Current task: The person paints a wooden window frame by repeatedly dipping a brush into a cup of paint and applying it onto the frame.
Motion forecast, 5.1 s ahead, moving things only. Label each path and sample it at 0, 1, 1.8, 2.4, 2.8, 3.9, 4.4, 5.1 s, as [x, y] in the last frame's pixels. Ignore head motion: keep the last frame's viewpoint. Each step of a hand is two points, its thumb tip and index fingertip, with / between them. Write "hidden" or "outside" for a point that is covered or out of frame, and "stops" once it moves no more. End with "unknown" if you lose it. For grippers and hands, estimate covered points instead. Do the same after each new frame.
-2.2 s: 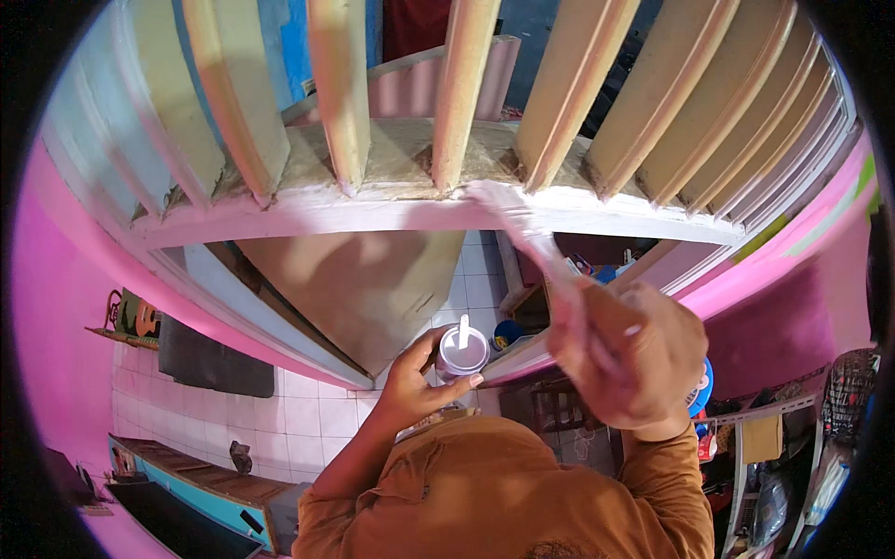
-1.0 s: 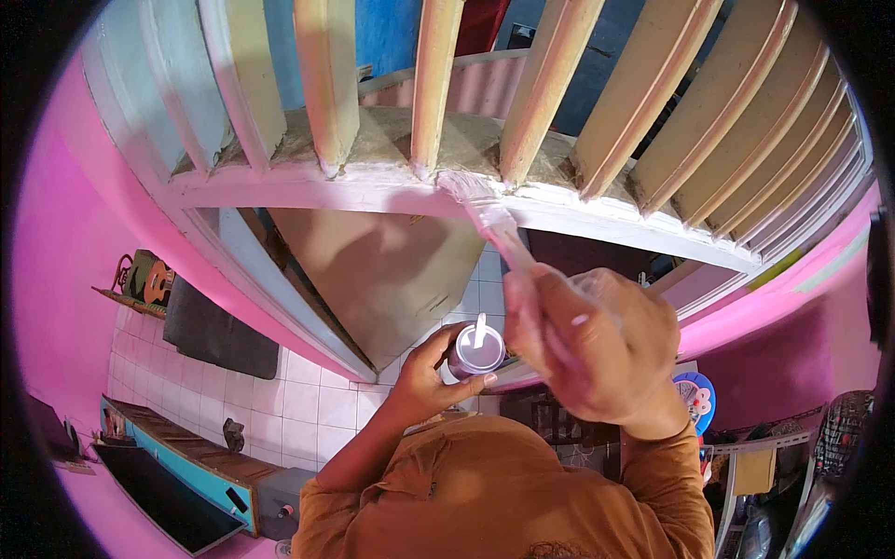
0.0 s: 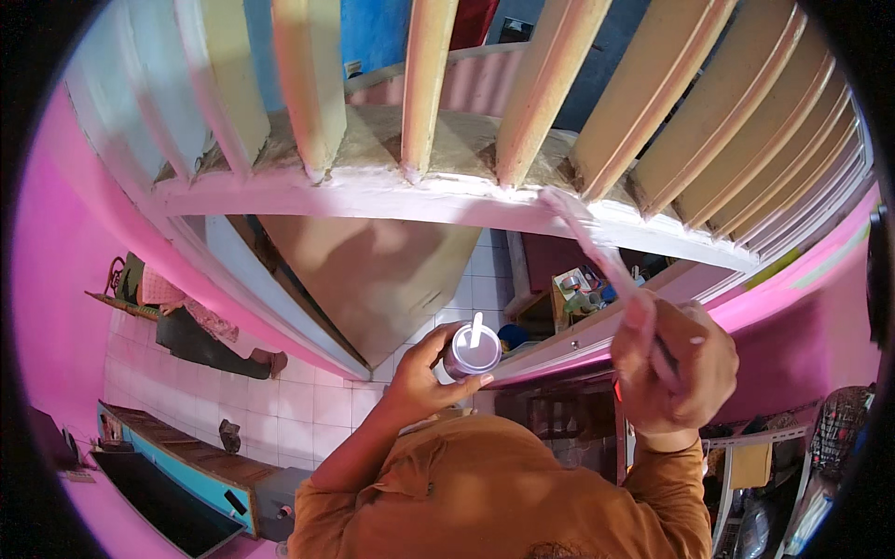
paint-covered paintbrush: [613, 271] [517, 259] [599, 270] [681, 292] [728, 309] [714, 318] [762, 314] [649, 293]
small paint cup with stirrer: [473, 352] [461, 357] [455, 354] [472, 355] [483, 354] [531, 343] [535, 345] [521, 357]
left hand: [484, 380]/[473, 327] [477, 384]/[458, 331] [469, 382]/[454, 329] [481, 383]/[476, 334] [492, 381]/[487, 332] [540, 368]/[536, 323] [542, 370]/[538, 324] [534, 382]/[519, 331]
right hand: [618, 307]/[635, 310] [535, 287]/[553, 284] [612, 298]/[625, 306] [691, 311]/[700, 324] [732, 327]/[739, 337] [703, 336]/[722, 333] [757, 328]/[764, 325] [630, 330]/[654, 311]

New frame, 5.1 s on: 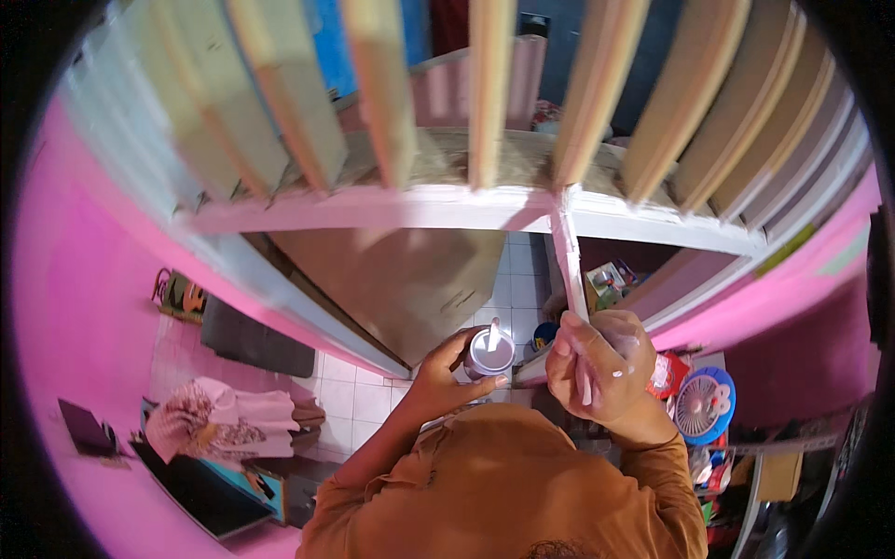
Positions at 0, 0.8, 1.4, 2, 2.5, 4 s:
paint-covered paintbrush: [575, 291] [329, 248] [295, 198] [240, 413] [213, 493] [675, 519]
small paint cup with stirrer: [489, 355] [415, 359] [410, 361] [408, 435] [398, 479] [538, 458]
left hand: [501, 380]/[490, 329] [433, 381]/[412, 337] [428, 383]/[402, 338] [425, 456]/[401, 412] [418, 500]/[392, 460] [542, 484]/[539, 430]
right hand: [563, 331]/[567, 311] [360, 271]/[329, 261] [312, 205]/[299, 177] [261, 433]/[240, 412] [230, 510]/[212, 494] [707, 531]/[716, 515]

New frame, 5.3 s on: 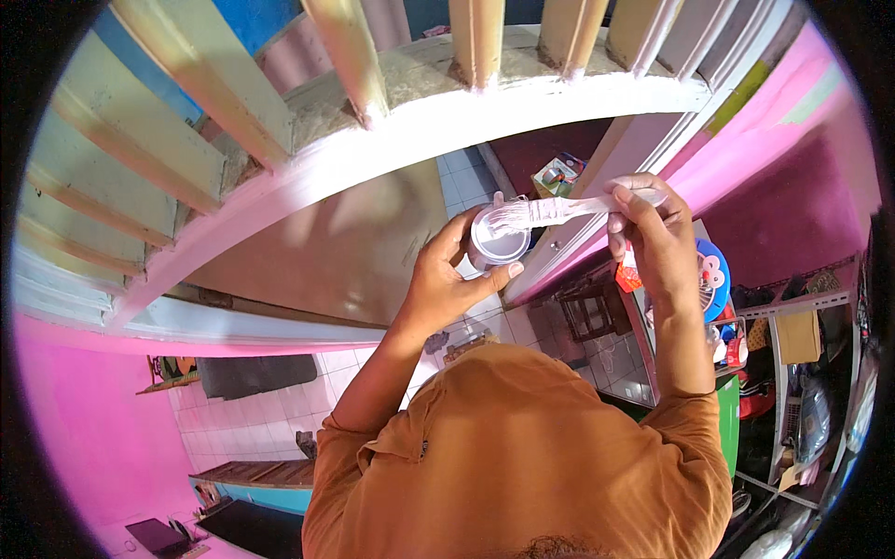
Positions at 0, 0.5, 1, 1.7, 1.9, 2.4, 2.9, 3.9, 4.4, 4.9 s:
paint-covered paintbrush: [576, 208] [618, 198] [639, 193] [658, 176] [664, 167] [686, 93] [728, 21] [697, 62] [699, 77] hidden
small paint cup with stirrer: [499, 236] [531, 211] [557, 199] [565, 184] [569, 185] [569, 173] [554, 198] [504, 272] stops
left hand: [516, 270]/[496, 210] [549, 246]/[531, 181] [576, 239]/[561, 167] [587, 224]/[569, 155] [588, 224]/[570, 155] [590, 212]/[572, 148] [573, 235]/[554, 169] [520, 308]/[505, 243] stops
right hand: [617, 191]/[604, 190] [687, 189]/[663, 193] [707, 196]/[683, 189] [719, 187]/[698, 177] [726, 182]/[705, 170] [753, 129]/[728, 110] [779, 92]/[776, 61] [718, 120]/[744, 101] [721, 135]/[743, 109] unknown

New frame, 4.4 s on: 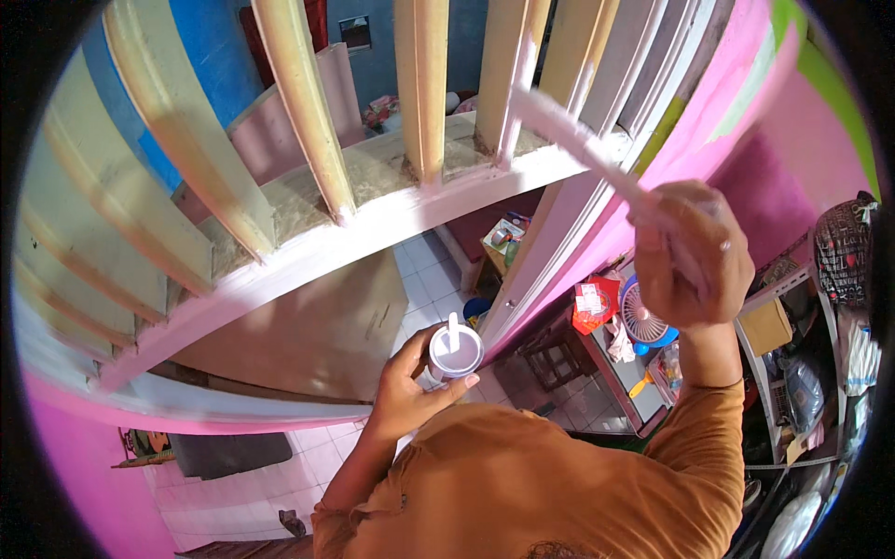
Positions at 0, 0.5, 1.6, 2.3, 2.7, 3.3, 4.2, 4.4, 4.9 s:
paint-covered paintbrush: [607, 168] [669, 47] hidden hidden outside [656, 59] outside hidden hidden
small paint cup with stirrer: [453, 354] [456, 355] [457, 346] [454, 346] [448, 351] [447, 352] [435, 357] [437, 354] [442, 348]
left hand: [474, 379]/[453, 326] [477, 380]/[457, 328] [479, 374]/[457, 322] [476, 374]/[454, 323] [469, 377]/[448, 328] [467, 380]/[447, 329] [455, 381]/[435, 334] [458, 378]/[438, 333] [461, 371]/[440, 328]
right hand: [632, 214]/[647, 195] [705, 82]/[719, 51] unknown

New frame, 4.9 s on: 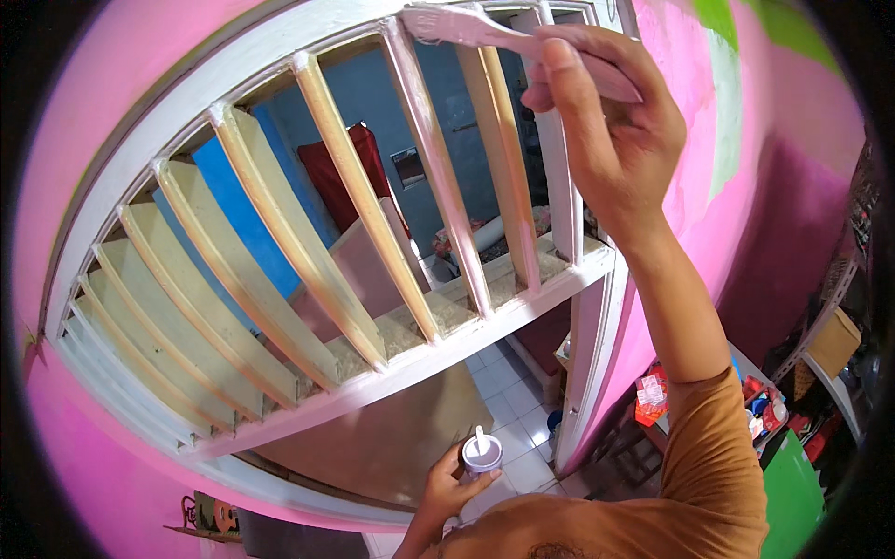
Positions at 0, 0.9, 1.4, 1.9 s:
paint-covered paintbrush: [520, 43] [536, 243] [528, 68] [547, 231]
right hand: [544, 69]/[542, 52] [564, 241]/[561, 227] [561, 88]/[549, 71] [571, 233]/[564, 214]

